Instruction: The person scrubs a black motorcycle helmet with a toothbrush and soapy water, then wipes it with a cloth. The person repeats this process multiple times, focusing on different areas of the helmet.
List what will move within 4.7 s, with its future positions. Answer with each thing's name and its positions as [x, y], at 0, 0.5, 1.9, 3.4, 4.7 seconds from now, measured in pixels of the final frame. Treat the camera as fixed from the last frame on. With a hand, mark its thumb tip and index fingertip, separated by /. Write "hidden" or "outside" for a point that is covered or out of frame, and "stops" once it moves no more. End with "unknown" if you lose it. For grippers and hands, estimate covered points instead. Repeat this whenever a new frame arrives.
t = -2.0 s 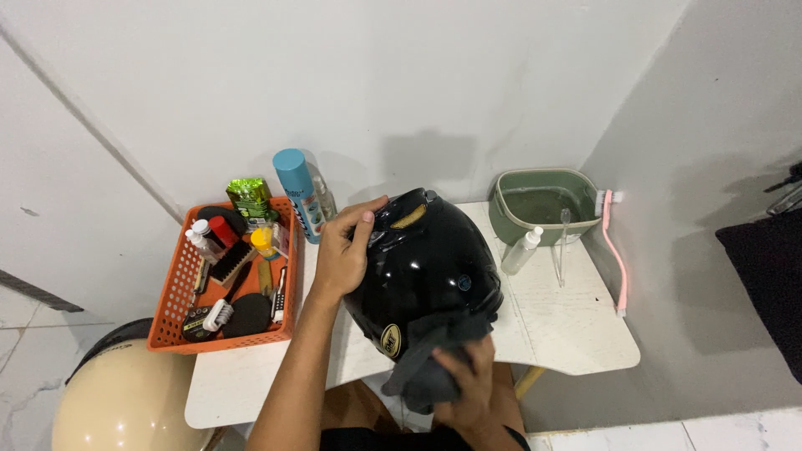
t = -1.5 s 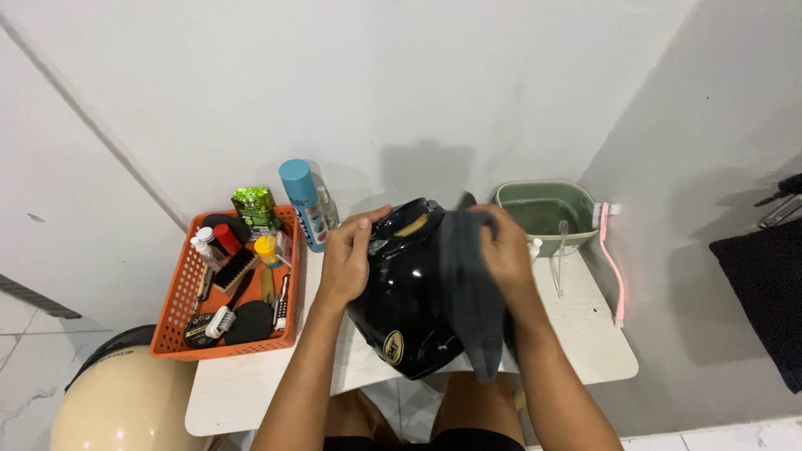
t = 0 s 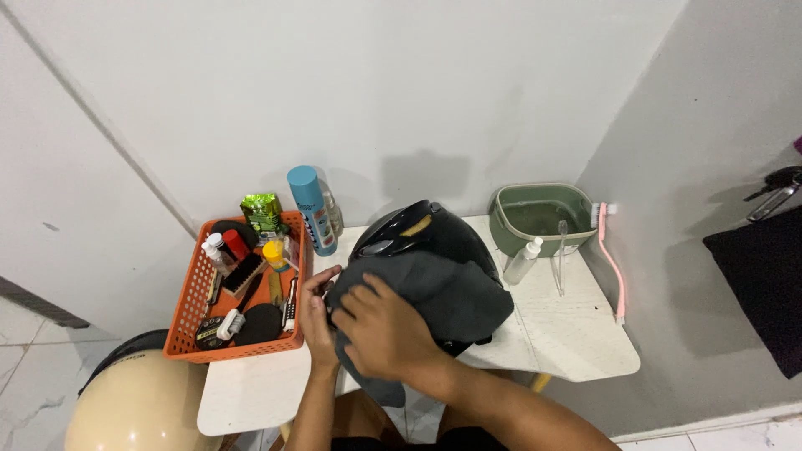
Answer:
dark gray cloth: [420, 301] [397, 301] [372, 380] [345, 356] [346, 355]
small clear spray bottle: [523, 261] [523, 261] [523, 261] [546, 254] [516, 262]
left hand: [314, 297]/[331, 273] [344, 300]/[354, 271] [330, 390]/[346, 324] [343, 328]/[324, 301] [337, 326]/[331, 311]
right hand: [347, 343]/[341, 318] [440, 275]/[420, 252] [399, 386]/[363, 359] [536, 263]/[556, 226] [499, 269]/[524, 244]

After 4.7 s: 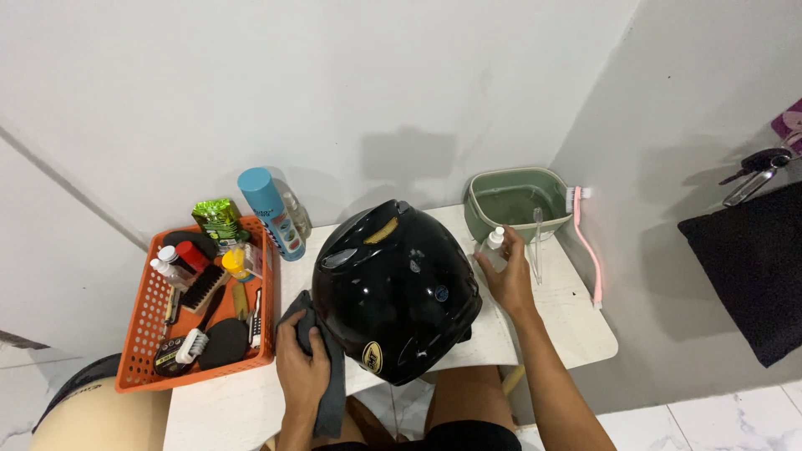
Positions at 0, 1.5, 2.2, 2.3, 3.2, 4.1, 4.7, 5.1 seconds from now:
clear toothbrush: [538, 244] [468, 260] [437, 235] [416, 252] [404, 232] [422, 267] [465, 300] [466, 338]
right hand: [477, 257]/[502, 229] [479, 287]/[473, 286] [448, 248]/[443, 245] [432, 254]/[430, 263] [421, 242]/[415, 243] [446, 271]/[440, 270] [476, 321]/[474, 329] [483, 351]/[481, 351]

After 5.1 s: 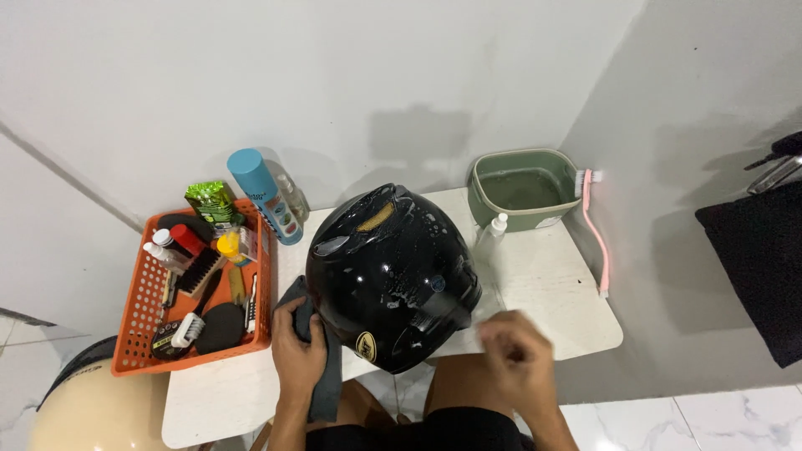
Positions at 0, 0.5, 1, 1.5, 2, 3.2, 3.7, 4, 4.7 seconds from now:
clear toothbrush: [466, 318] [465, 320] [492, 317] [488, 313] [486, 309] [480, 301] [473, 272] [456, 269] [423, 237]
right hand: [485, 331]/[482, 331] [477, 334]/[476, 331] [497, 346]/[495, 342] [493, 337]/[491, 338] [494, 339]/[491, 339] [487, 313]/[483, 316] [477, 289]/[474, 288] [471, 280]/[470, 283] [439, 237]/[438, 240]

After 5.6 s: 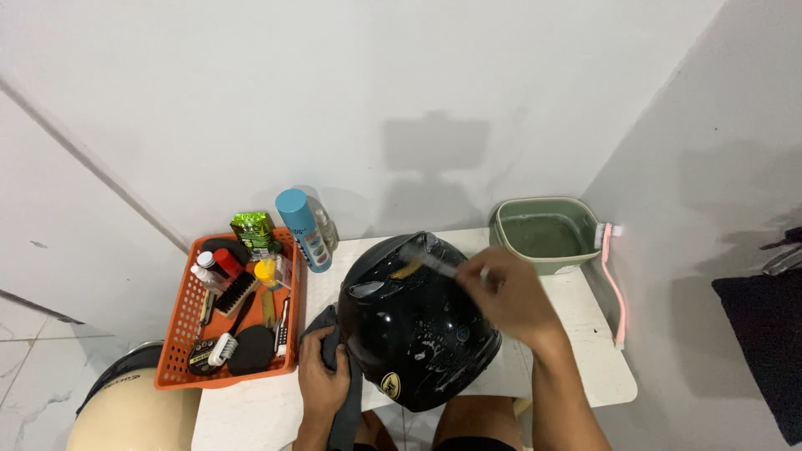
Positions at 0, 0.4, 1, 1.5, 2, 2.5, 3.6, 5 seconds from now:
clear toothbrush: [444, 268] [465, 265] [424, 291] [395, 293] [473, 309] [480, 283] [462, 363] [480, 389]
right hand: [461, 277]/[456, 278] [476, 284]/[470, 285] [448, 295]/[440, 297] [418, 296]/[415, 300] [498, 318]/[493, 318] [489, 298]/[486, 296] [490, 365]/[484, 358] [497, 367]/[499, 373]

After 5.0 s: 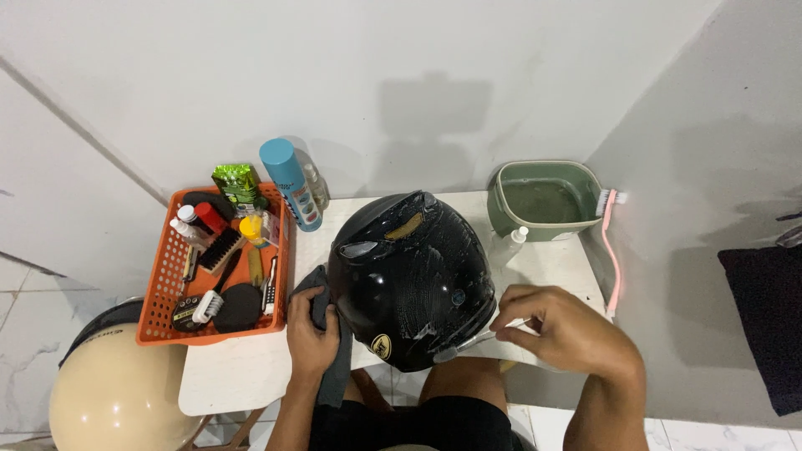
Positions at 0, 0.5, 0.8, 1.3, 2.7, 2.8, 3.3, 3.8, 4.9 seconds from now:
clear toothbrush: [477, 340] [474, 346] [490, 309] [509, 293] [497, 265] [496, 282] [480, 255] [441, 244] [429, 230]
right hand: [495, 319]/[496, 325] [494, 336]/[490, 338] [503, 315]/[501, 316] [514, 314]/[512, 309] [504, 279]/[501, 280] [502, 288]/[502, 293] [489, 267]/[485, 267] [466, 246]/[458, 243] [434, 244]/[428, 242]

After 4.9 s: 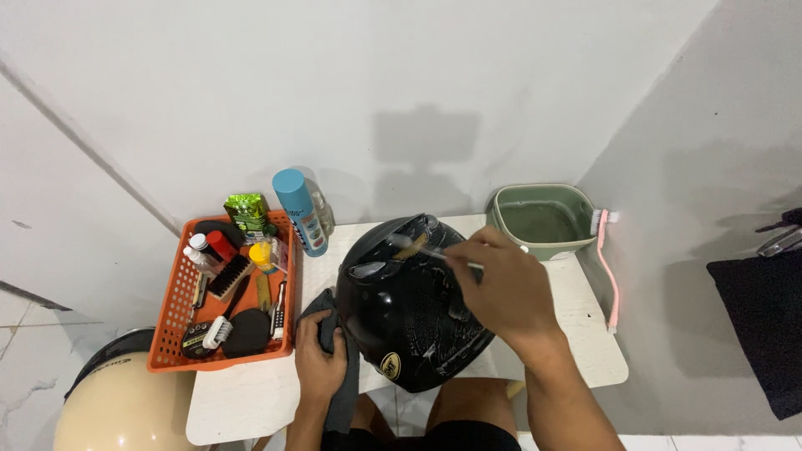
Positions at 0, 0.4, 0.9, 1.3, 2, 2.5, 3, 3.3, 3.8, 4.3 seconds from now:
clear toothbrush: [434, 252] [405, 275] [433, 263] [439, 277] [449, 309] [438, 317] [450, 351] [469, 339] [463, 373] [447, 381]
right hand: [439, 265]/[433, 263] [426, 276]/[421, 279] [450, 270]/[445, 268] [465, 279]/[458, 277] [473, 316]/[466, 309] [474, 321]/[461, 311] [481, 358]/[469, 351] [497, 361]/[487, 358] [489, 374]/[482, 373] [469, 367]/[457, 368]

